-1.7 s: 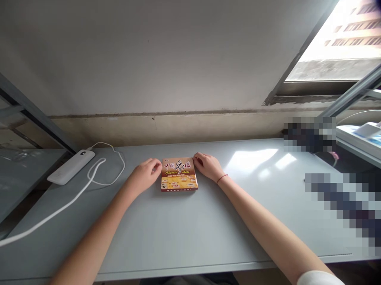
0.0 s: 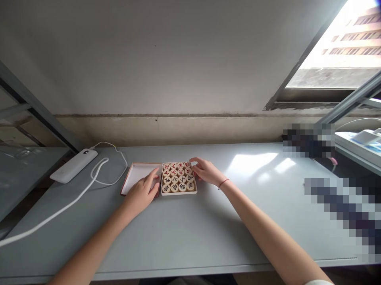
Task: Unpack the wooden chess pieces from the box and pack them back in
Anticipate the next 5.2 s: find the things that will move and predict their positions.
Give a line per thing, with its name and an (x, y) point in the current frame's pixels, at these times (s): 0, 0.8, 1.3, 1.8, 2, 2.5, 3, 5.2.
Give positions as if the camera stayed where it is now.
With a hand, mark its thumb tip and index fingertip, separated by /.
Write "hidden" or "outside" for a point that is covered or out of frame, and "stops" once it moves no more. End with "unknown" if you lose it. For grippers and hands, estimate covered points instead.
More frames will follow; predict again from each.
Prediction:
round wooden chess piece: (167, 165) (166, 166) (180, 161) (202, 153) (201, 159) stops
round wooden chess piece: hidden hidden hidden hidden hidden (166, 167) (181, 168) (201, 154)
left hand: (158, 183)/(161, 170) (166, 168)/(166, 167) (182, 163)/(177, 162) (162, 163)/(163, 168) (164, 166)/(163, 171) (165, 168)/(167, 171) (182, 167)/(180, 170) (162, 163)/(165, 160)
right hand: (195, 168)/(188, 163) (192, 167)/(186, 163) (184, 168)/(181, 163) (203, 157)/(201, 156) (202, 161)/(201, 161) (202, 159)/(201, 156) (180, 177)/(178, 169) (202, 157)/(202, 151)

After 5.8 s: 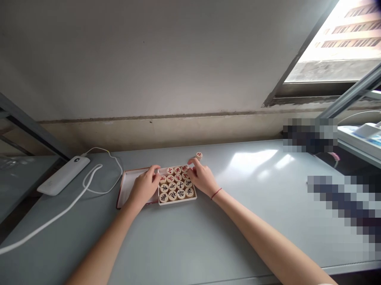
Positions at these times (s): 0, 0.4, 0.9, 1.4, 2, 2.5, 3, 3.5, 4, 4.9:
round wooden chess piece: hidden hidden hidden (183, 170) (198, 161) (205, 160) (205, 160) (205, 160) (205, 160) hidden
round wooden chess piece: hidden hidden (170, 171) (175, 170) (175, 174) (206, 153) stops
left hand: (157, 175)/(160, 170) (161, 171)/(162, 175) (167, 171)/(165, 175) (174, 172)/(173, 172) (176, 177)/(177, 170) (178, 179)/(178, 171) (173, 177)/(176, 171) (168, 173)/(170, 172) (170, 173)/(170, 178) (172, 170)/(171, 168)
right hand: (191, 170)/(187, 167) (188, 171)/(185, 168) (189, 170)/(185, 167) (187, 171)/(183, 163) (194, 165)/(194, 164) (203, 161)/(201, 157) (207, 161)/(204, 158) (207, 160)/(204, 156) (189, 169)/(186, 166) (203, 159)/(203, 155)

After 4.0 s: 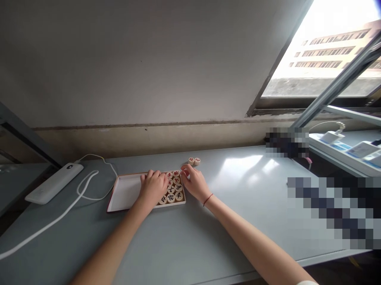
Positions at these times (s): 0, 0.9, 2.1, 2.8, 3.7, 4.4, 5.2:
round wooden chess piece: hidden (167, 171) (205, 160) stops
left hand: (165, 178)/(164, 182) (167, 173)/(166, 172) (167, 179)/(169, 170) (162, 177)/(166, 172) (163, 177)/(165, 174) (175, 173)/(173, 176) (178, 171)/(176, 164)
right hand: (183, 173)/(180, 171) (196, 164)/(195, 159) (205, 161)/(206, 158) (203, 164)/(203, 161) (203, 163)/(203, 157) (184, 175)/(179, 172) (211, 162)/(210, 161)

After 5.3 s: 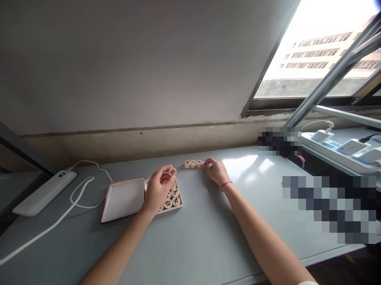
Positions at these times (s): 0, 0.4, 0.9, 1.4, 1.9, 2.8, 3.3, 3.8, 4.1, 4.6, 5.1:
round wooden chess piece: (172, 172) (176, 176) (208, 160) (206, 161) stops
round wooden chess piece: hidden hidden hidden hidden hidden hidden (163, 181) (187, 169) stops
round wooden chess piece: hidden hidden hidden hidden hidden (149, 190) (158, 183) (160, 178) (163, 181) (171, 186) (194, 170)
left hand: (174, 175)/(172, 168) (176, 179)/(177, 172) (173, 180)/(176, 172) (170, 179)/(174, 173) (164, 176)/(169, 172) (150, 191)/(152, 189) (160, 185)/(161, 183) (163, 181)/(162, 178) (165, 182)/(164, 178) (173, 191)/(173, 183) (168, 186)/(170, 178)
right hand: (206, 164)/(206, 164) (176, 179)/(176, 179) (209, 162)/(207, 162) (207, 166)/(204, 161) (206, 163)/(206, 156) (174, 179)/(172, 181) (167, 189)/(164, 180) (186, 173)/(184, 171) (190, 171)/(190, 172) (173, 185)/(170, 186) (193, 168)/(193, 171)

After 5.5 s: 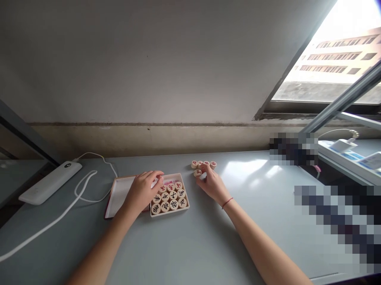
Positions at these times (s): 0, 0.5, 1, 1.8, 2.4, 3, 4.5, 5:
round wooden chess piece: hidden hidden hidden (182, 181) (205, 172) stops
round wooden chess piece: hidden hidden hidden (175, 182) (172, 179) (212, 167) (204, 169) (201, 169)
left hand: (162, 178)/(164, 176) (157, 177)/(159, 179) (161, 186)/(161, 191) (177, 182)/(177, 180) (175, 183)/(173, 174) (180, 188)/(183, 177) (192, 207)/(198, 206) unknown
right hand: (199, 176)/(199, 170) (198, 175)/(197, 171) (192, 176)/(193, 168) (180, 186)/(176, 181) (205, 171)/(206, 170) (207, 166)/(206, 168) (201, 173)/(205, 171) (197, 176)/(199, 175)

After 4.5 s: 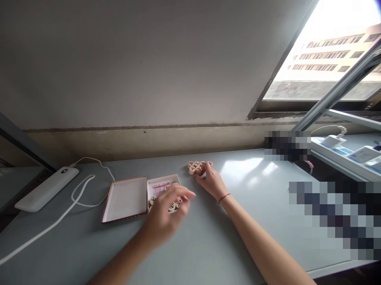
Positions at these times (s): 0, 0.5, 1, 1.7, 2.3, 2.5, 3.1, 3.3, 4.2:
round wooden chess piece: hidden hidden hidden (169, 181) (168, 179) (167, 183) (179, 191) (208, 168) (205, 171)
right hand: (197, 174)/(201, 171) (193, 177)/(195, 175) (181, 185)/(180, 181) (178, 185)/(178, 180) (207, 168)/(207, 174) (208, 173)/(211, 181) (182, 185)/(186, 196) (204, 165)/(210, 177) (207, 176)/(212, 181)

